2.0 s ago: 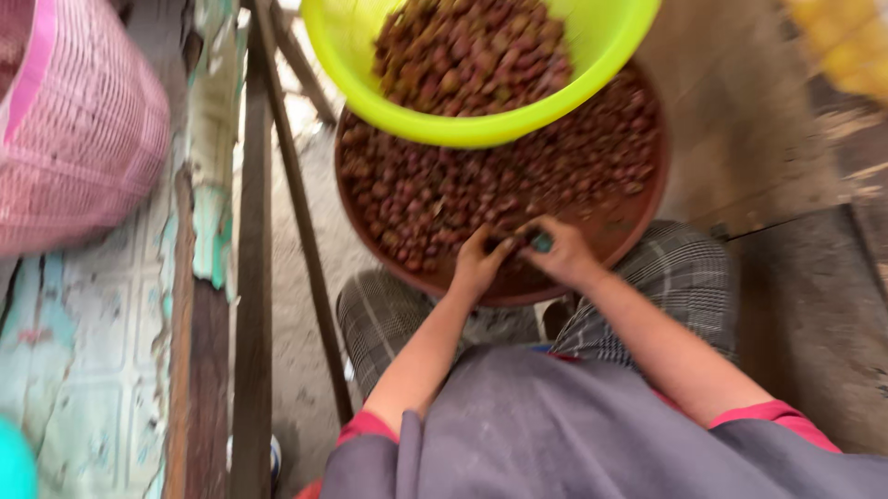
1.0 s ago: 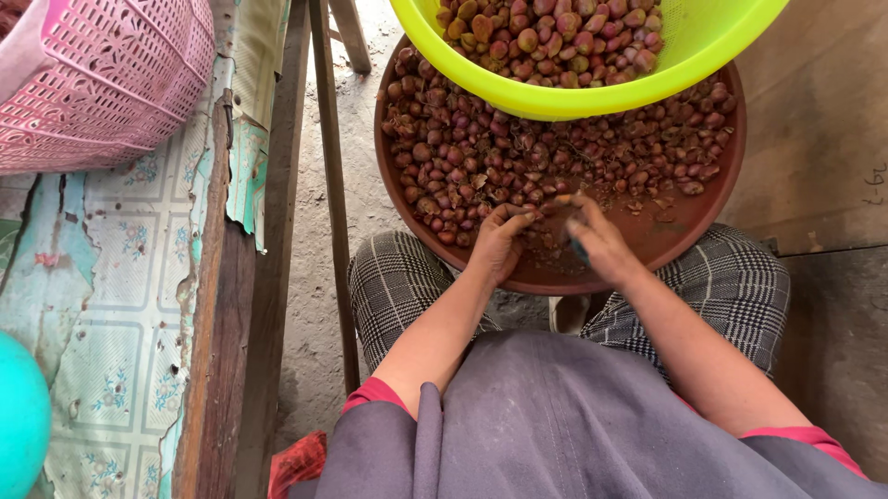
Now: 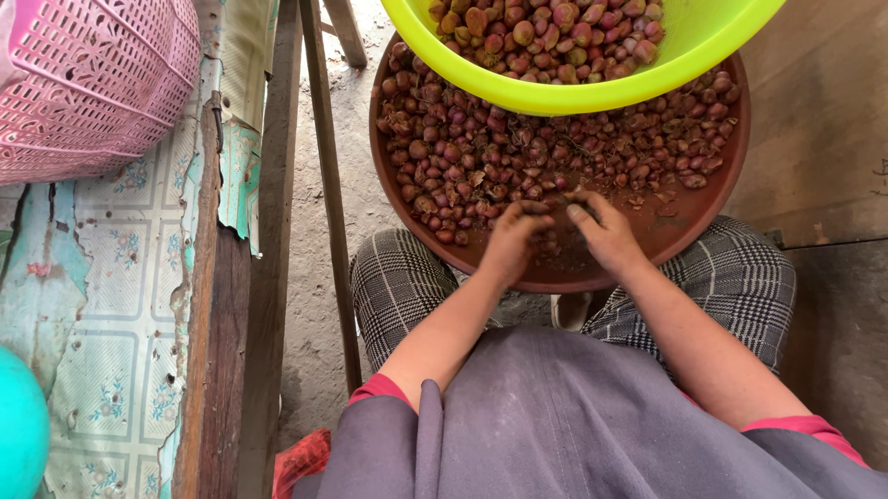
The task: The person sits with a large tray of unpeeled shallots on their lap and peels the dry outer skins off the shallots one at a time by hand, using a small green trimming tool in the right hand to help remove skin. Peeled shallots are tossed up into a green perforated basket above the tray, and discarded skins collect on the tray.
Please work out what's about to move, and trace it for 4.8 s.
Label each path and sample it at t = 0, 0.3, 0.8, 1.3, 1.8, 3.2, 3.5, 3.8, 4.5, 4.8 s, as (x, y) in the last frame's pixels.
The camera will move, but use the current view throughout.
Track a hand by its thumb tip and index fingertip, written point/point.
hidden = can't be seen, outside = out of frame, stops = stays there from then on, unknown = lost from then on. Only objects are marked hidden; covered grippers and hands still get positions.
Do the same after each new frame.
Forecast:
small green-handled knife: (572, 208) (557, 234) (581, 217) (558, 219) (555, 220) (571, 230) (592, 229) (590, 197) (560, 209) (560, 212)
left hand: (541, 220)/(543, 214) (518, 207)/(532, 207) (546, 221)/(544, 208) (538, 218)/(535, 212) (539, 219)/(532, 211) (534, 223)/(539, 220) (533, 226)/(535, 227) (526, 213)/(522, 226) (533, 217)/(526, 210) (533, 215)/(524, 209)
right hand: (569, 215)/(567, 200) (539, 237)/(542, 218) (566, 212)/(565, 203) (563, 223)/(555, 209) (561, 225)/(554, 205) (554, 235)/(560, 222) (586, 238)/(591, 214) (582, 209)/(592, 186) (546, 206)/(553, 196) (559, 219)/(556, 198)

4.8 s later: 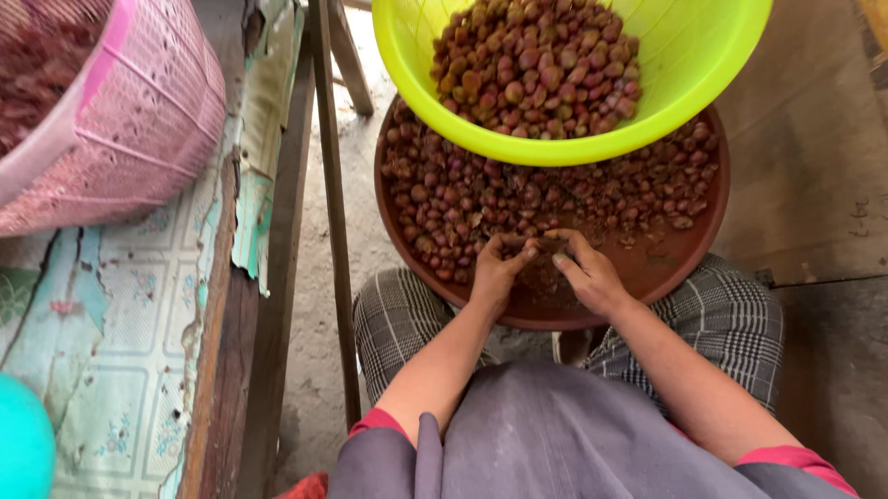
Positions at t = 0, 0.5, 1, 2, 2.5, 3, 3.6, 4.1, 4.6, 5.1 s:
small green-handled knife: (559, 249) (556, 253) (571, 254) (586, 242) (599, 241) (564, 241) (555, 251) (558, 255) (574, 248) (574, 249)
small red shallot: (536, 245) (540, 257) (534, 248) (552, 260) hidden hidden hidden hidden hidden hidden
small red shallot: hidden hidden hidden hidden hidden (545, 230) (535, 249) (538, 254) (542, 249) (547, 255)
left hand: (533, 252)/(524, 246) (544, 266)/(537, 254) (526, 252)/(522, 244) (544, 258)/(544, 249) (523, 248)/(522, 246) (532, 258)/(529, 251) (536, 252)/(533, 249) (540, 260)/(535, 255) (541, 260)/(538, 253) (534, 254)/(540, 250)
right hand: (558, 256)/(555, 236) (554, 255)/(547, 240) (544, 259)/(551, 248) (562, 243)/(566, 241) (576, 243)/(586, 235) (542, 247)/(551, 230) (552, 257)/(549, 236) (554, 256)/(550, 247) (561, 254)/(558, 235) (553, 258)/(555, 247)

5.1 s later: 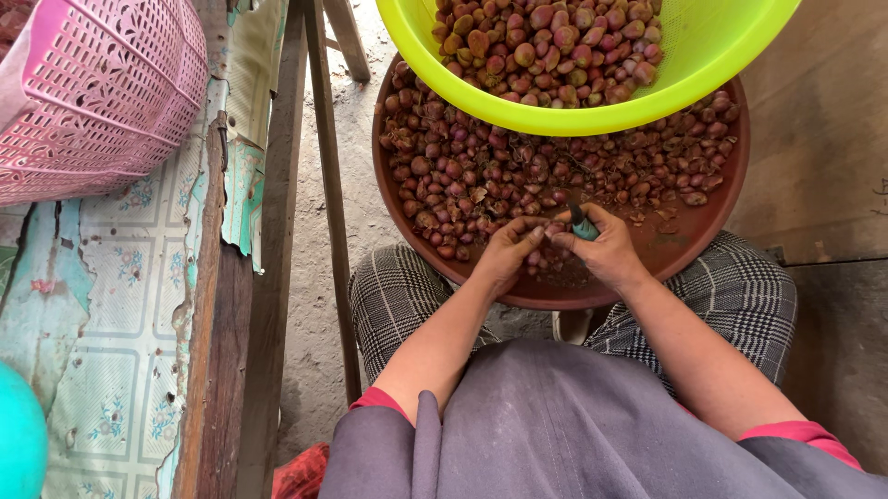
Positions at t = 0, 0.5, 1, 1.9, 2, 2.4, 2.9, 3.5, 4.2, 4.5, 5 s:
small green-handled knife: (581, 223) (589, 215) (568, 240) (571, 244) (582, 231) (565, 238) (565, 258) (723, 133) (582, 234) (589, 227) (567, 231)
handful of peeled shallots: hidden hidden hidden hidden hidden (527, 250) (539, 246) (656, 116) hidden hidden hidden
small red shallot: hidden hidden hidden hidden hidden hidden hidden hidden (560, 222) (559, 217) (542, 221)
left hand: (539, 228)/(545, 223) (546, 235)/(550, 220) (544, 237)/(533, 221) (541, 235)/(535, 221) (543, 235)/(538, 222) (520, 212)/(541, 222) (496, 210)/(545, 204) (511, 202)/(523, 197) (552, 224)/(553, 220) (546, 225)/(548, 214) (542, 223)/(535, 218)
right hand: (560, 232)/(562, 221) (564, 216)/(567, 209) (565, 227)/(551, 219) (568, 228)/(557, 219) (564, 231)/(559, 222) (547, 245)/(554, 224) (568, 224)/(549, 234) (675, 133)/(682, 123) (564, 239)/(568, 220) (570, 230)/(568, 216) (561, 236)/(560, 214)

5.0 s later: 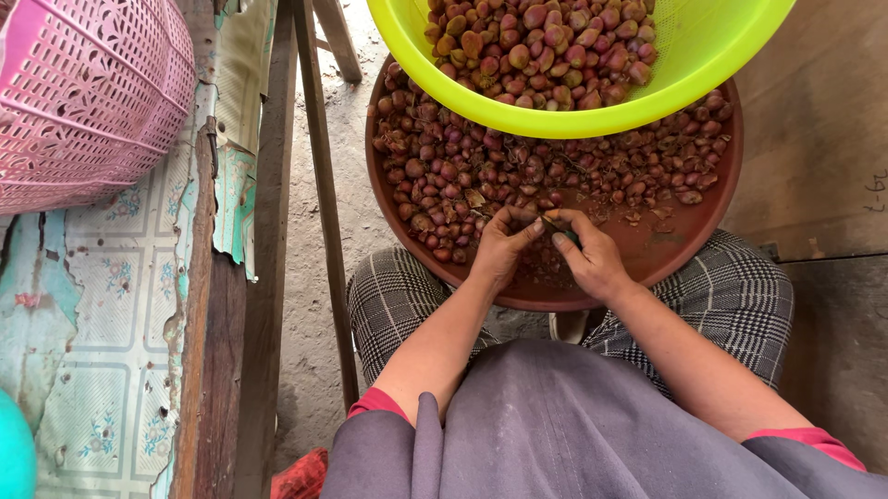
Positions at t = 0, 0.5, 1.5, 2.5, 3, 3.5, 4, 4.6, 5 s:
small green-handled knife: (563, 231) (572, 222) (576, 236) (564, 232) (556, 211) (573, 212) (557, 227) (566, 226) (560, 204)
small red shallot: (538, 222) (548, 222) (556, 232) (549, 232) hidden hidden hidden hidden hidden
left hand: (538, 224)/(531, 219) (545, 232)/(542, 226) (546, 231)/(543, 230) (550, 239)/(540, 233) (521, 221)/(522, 217) (538, 225)/(532, 211) (538, 226)/(530, 215) (538, 228)/(537, 219) (514, 215)/(519, 215)
right hand: (558, 236)/(556, 214) (560, 233)/(559, 216) (556, 235)/(559, 223) (565, 240)/(558, 226) (559, 216)/(553, 189) (550, 216)/(550, 207) (553, 233)/(551, 204) (567, 218)/(562, 209) (549, 212)/(559, 194)

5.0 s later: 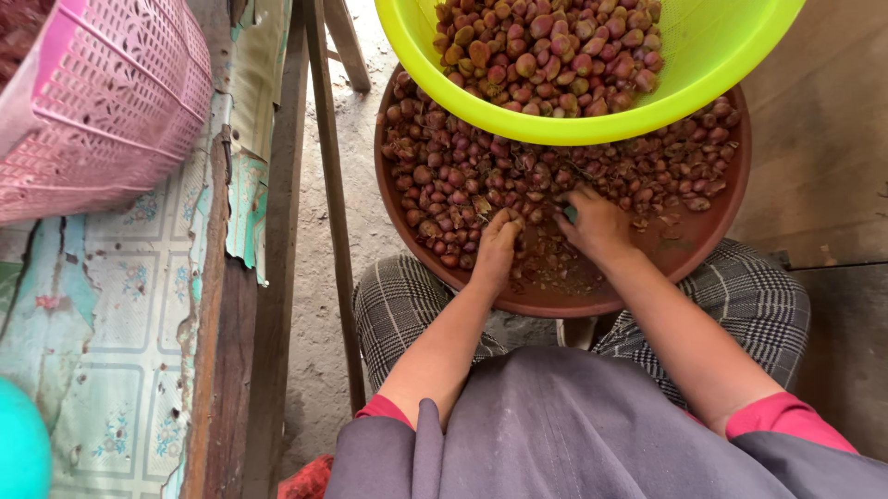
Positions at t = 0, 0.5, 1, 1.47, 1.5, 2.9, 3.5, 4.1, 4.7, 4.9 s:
small green-handled knife: (568, 211) (576, 223) (563, 229) (564, 231) (565, 231) (573, 247) (685, 77) (588, 200) (575, 214) (577, 237)
left hand: (521, 222)/(526, 222) (537, 227)/(538, 220) (541, 227)/(537, 223) (549, 234)/(543, 229) (549, 235)/(544, 229) (571, 230)/(568, 210) (504, 202)/(504, 188) (493, 215)/(500, 199) (537, 224)/(534, 217) (539, 226)/(536, 219)
right hand: (557, 219)/(566, 200) (552, 231)/(554, 215) (563, 235)/(557, 216) (560, 237)/(556, 226) (561, 235)/(556, 226) (576, 219)/(554, 222) (647, 52)/(665, 22) (571, 199)/(569, 176) (552, 221)/(551, 214) (563, 223)/(557, 207)

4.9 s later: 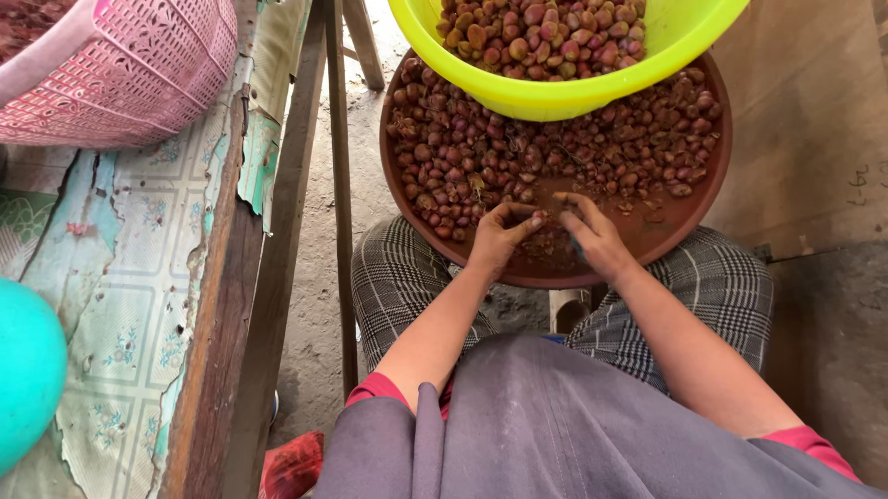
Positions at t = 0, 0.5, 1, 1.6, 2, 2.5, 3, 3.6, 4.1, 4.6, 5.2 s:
small green-handled knife: (573, 233) (557, 226) (573, 230) (570, 228) (575, 219) (570, 219) (566, 211) (567, 209) (577, 198) (587, 204) (575, 232)
small red shallot: hidden hidden hidden hidden hidden hidden (547, 203) (543, 202) (545, 210) (542, 219) (530, 218)
left hand: (537, 220)/(534, 215) (537, 225)/(532, 220) (538, 227)/(536, 220) (541, 223)/(547, 224) (536, 234)/(537, 229) (519, 206)/(530, 191) (541, 211)/(536, 206) (545, 204)/(539, 196) (547, 211)/(537, 208) (539, 218)/(540, 212) (529, 212)/(530, 210)
right hand: (560, 218)/(555, 204) (554, 230)/(552, 214) (554, 231)/(558, 203) (549, 235)/(556, 190) (558, 224)/(561, 198) (549, 221)/(555, 199) (545, 217)/(552, 200) (550, 220)/(554, 190) (559, 202)/(561, 199) (564, 208)/(563, 193) (568, 214)/(560, 195)

